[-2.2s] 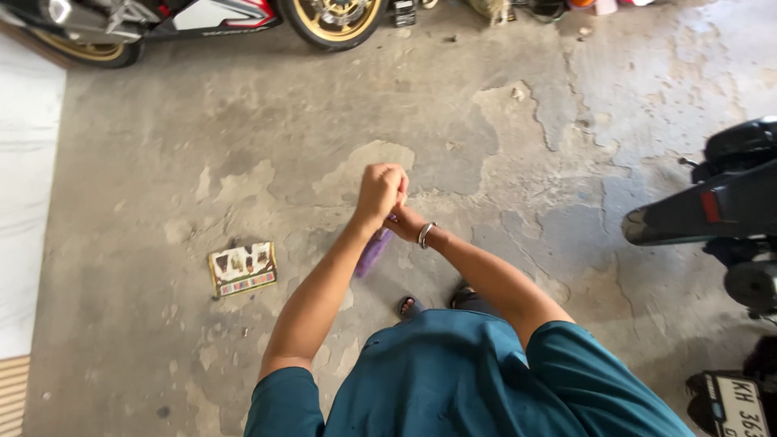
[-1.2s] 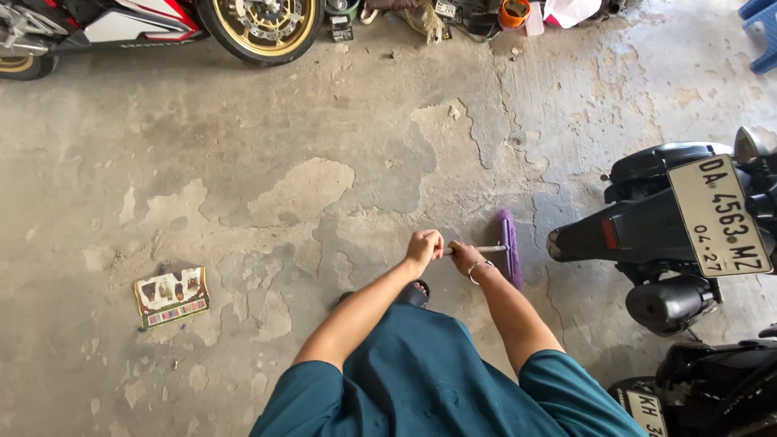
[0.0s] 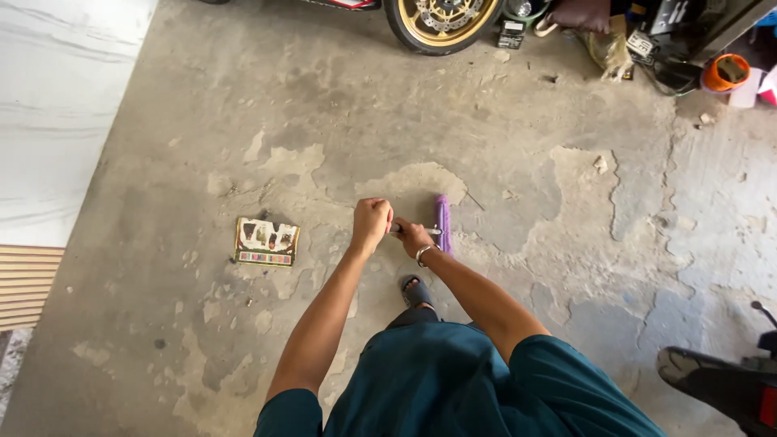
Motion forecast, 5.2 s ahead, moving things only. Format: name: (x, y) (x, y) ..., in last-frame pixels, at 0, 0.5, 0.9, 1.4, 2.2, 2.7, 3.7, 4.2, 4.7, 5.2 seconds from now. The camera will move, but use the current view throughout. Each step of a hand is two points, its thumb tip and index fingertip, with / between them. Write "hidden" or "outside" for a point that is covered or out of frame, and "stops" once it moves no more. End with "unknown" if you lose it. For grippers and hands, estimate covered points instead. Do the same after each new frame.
broom with purple bristles: (443, 227) (381, 212) (494, 217) (612, 207) (446, 189) (283, 208) (482, 174) (322, 174) (327, 205) (466, 191)
left hand: (386, 204)/(389, 220) (439, 187)/(440, 200) (472, 158)/(476, 171) (529, 192)/(536, 202) (382, 166)/(386, 181) (321, 159)/(328, 171) (400, 174)/(407, 185) (282, 158)/(292, 171) (282, 149)/(289, 167) (359, 196)/(365, 205)
right hand: (393, 231)/(391, 223) (399, 217)/(395, 209) (453, 200)/(451, 191) (534, 218)/(536, 215) (396, 203)/(397, 194) (323, 208)/(321, 205) (424, 200)/(423, 196) (311, 199)/(311, 196) (308, 197)/(308, 196) (396, 216)/(394, 211)

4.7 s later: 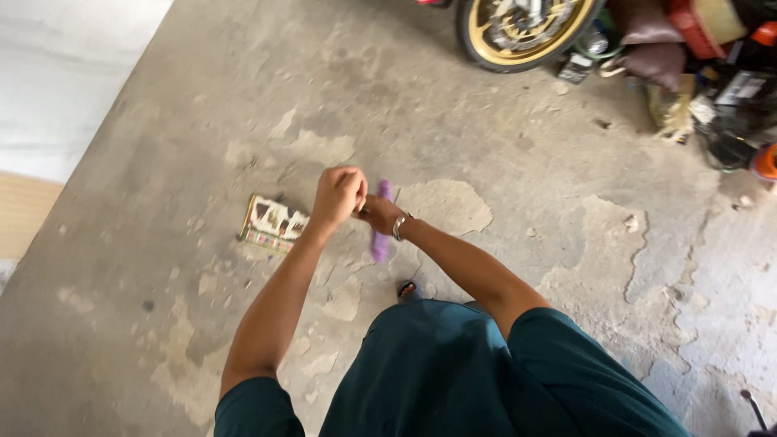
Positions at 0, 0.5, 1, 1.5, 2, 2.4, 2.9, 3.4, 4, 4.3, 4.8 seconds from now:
broom with purple bristles: (381, 234) (522, 245) (409, 226) (397, 225) (559, 257) (637, 302) (646, 287) (582, 204) (418, 125) (376, 136) (522, 78)
left hand: (358, 175)/(361, 196) (413, 227)/(419, 239) (346, 201)/(352, 218) (379, 207)/(382, 227) (491, 215)/(491, 232) (572, 260)/(570, 274) (599, 233)/(598, 248) (511, 159)/(513, 175) (386, 102)/(394, 117) (429, 86)/(432, 102) (484, 37)/(491, 52)
right hand: (356, 214)/(356, 212) (436, 247)/(435, 240) (357, 230)/(358, 224) (374, 233)/(373, 231) (482, 238)/(486, 229) (552, 275)/(555, 267) (566, 257)/(568, 249) (503, 199)/(503, 191) (380, 156)/(380, 155) (387, 157)/(382, 152) (470, 105)/(462, 96)

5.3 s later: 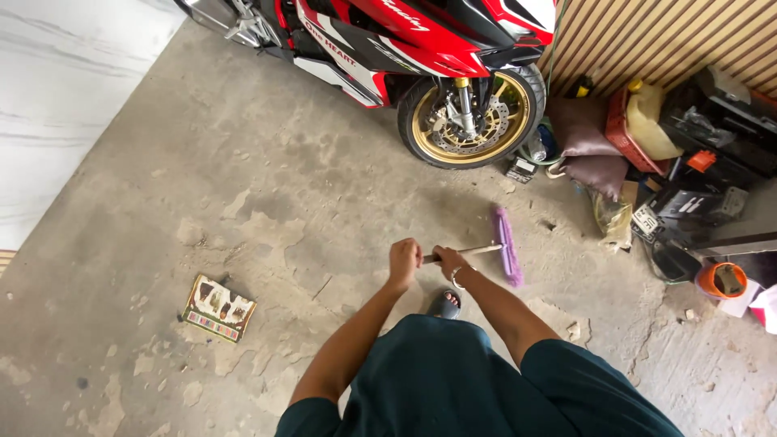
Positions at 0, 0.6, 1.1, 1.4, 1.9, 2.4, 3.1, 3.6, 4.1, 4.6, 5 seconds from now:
broom with purple bristles: (506, 245) (351, 251) (252, 323) (341, 342) (534, 384) outside outside (700, 404) outside outside outside
left hand: (412, 240)/(420, 255) (265, 250)/(274, 265) (245, 277)/(252, 285) (296, 288)/(300, 298) (484, 403)/(475, 418) outside outside (775, 433)/(749, 429) outside outside outside
right hand: (433, 261)/(433, 256) (299, 273)/(298, 268) (256, 302)/(254, 294) (295, 293)/(292, 282) (468, 359)/(473, 347) outside outside/(597, 436) (624, 359)/(622, 355) outside outside (724, 434)/(727, 429)

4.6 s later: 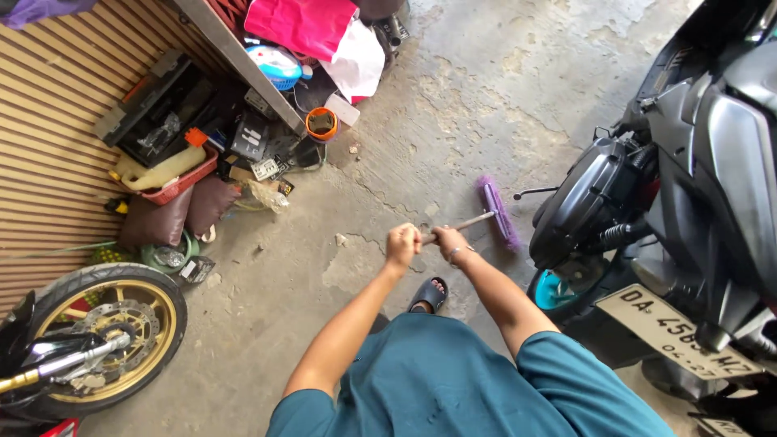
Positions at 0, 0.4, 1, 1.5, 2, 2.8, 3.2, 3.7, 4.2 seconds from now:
broom with purple bristles: (497, 212) (425, 210) (287, 261) (305, 163) (381, 94) (311, 196) (292, 215) (351, 128) (387, 95)
left hand: (414, 229)/(420, 240) (335, 223)/(343, 236) (238, 217)/(250, 226) (222, 183)/(236, 192) (332, 141)/(342, 147) (247, 251)/(262, 255) (240, 258)/(257, 262) (290, 162)/(303, 170) (344, 134)/(357, 139)
right hand: (433, 240)/(432, 236) (367, 241)/(365, 236) (280, 247)/(283, 248) (287, 208)/(283, 198) (369, 155)/(366, 152) (303, 260)/(298, 256) (299, 267)/(288, 264) (338, 181)/(329, 176) (375, 152)/(372, 149)

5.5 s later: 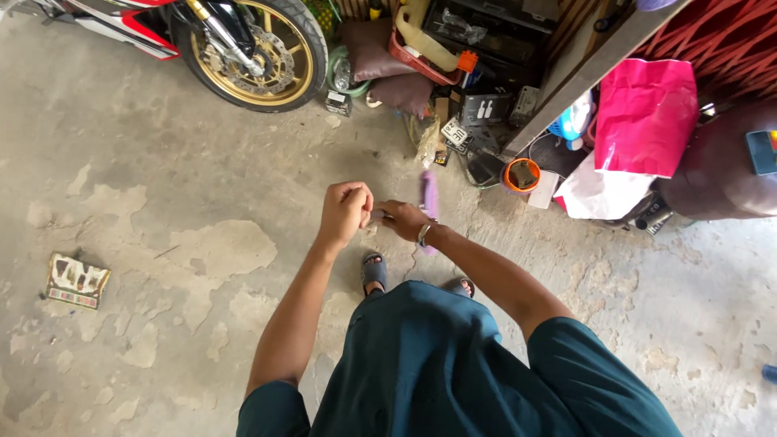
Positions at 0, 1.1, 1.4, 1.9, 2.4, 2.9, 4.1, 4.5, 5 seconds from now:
broom with purple bristles: (429, 208) (320, 204) (286, 202) (250, 232) (382, 211) (427, 223) (131, 209) (189, 214) (320, 256)
left hand: (363, 193)/(366, 210) (260, 180)/(265, 197) (221, 181)/(229, 196) (205, 180)/(216, 192) (273, 198)/(283, 211) (336, 222)/(341, 233) (60, 197)/(74, 208) (78, 203)/(82, 218) (231, 267)/(234, 280)
right hand: (379, 222)/(372, 207) (288, 215)/(286, 206) (260, 215)/(258, 206) (253, 218)/(251, 217) (328, 226)/(331, 223) (372, 240)/(375, 233) (168, 230)/(162, 231) (171, 227)/(172, 221) (288, 274)/(291, 268)

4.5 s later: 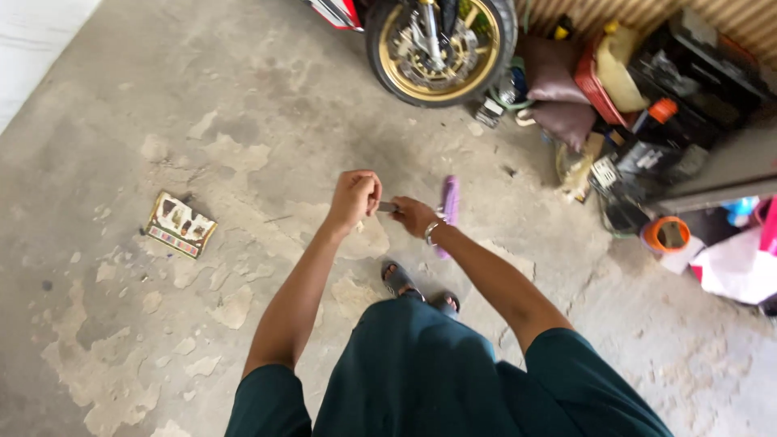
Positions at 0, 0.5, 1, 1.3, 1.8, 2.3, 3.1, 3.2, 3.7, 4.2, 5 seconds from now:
broom with purple bristles: (448, 214) (541, 283) (495, 270) (410, 233) (276, 187) (237, 177) (457, 229) (458, 228) (346, 199) (323, 186) (383, 210)
left hand: (374, 183)/(377, 200) (467, 277)/(464, 290) (410, 246)/(408, 259) (320, 203)/(318, 213) (196, 162)/(200, 178) (184, 156)/(187, 172) (362, 214)/(363, 229) (374, 216)/(374, 229) (297, 174)/(299, 189) (273, 163)/(277, 180) (302, 197)/(303, 211)
right hand: (392, 215)/(393, 208) (469, 285)/(471, 279) (423, 265)/(426, 260) (345, 230)/(348, 224) (235, 199)/(236, 191) (231, 198)/(233, 198) (391, 237)/(392, 231) (399, 239)/(399, 233) (307, 205)/(310, 200) (295, 203)/(297, 198) (337, 222)/(339, 216)

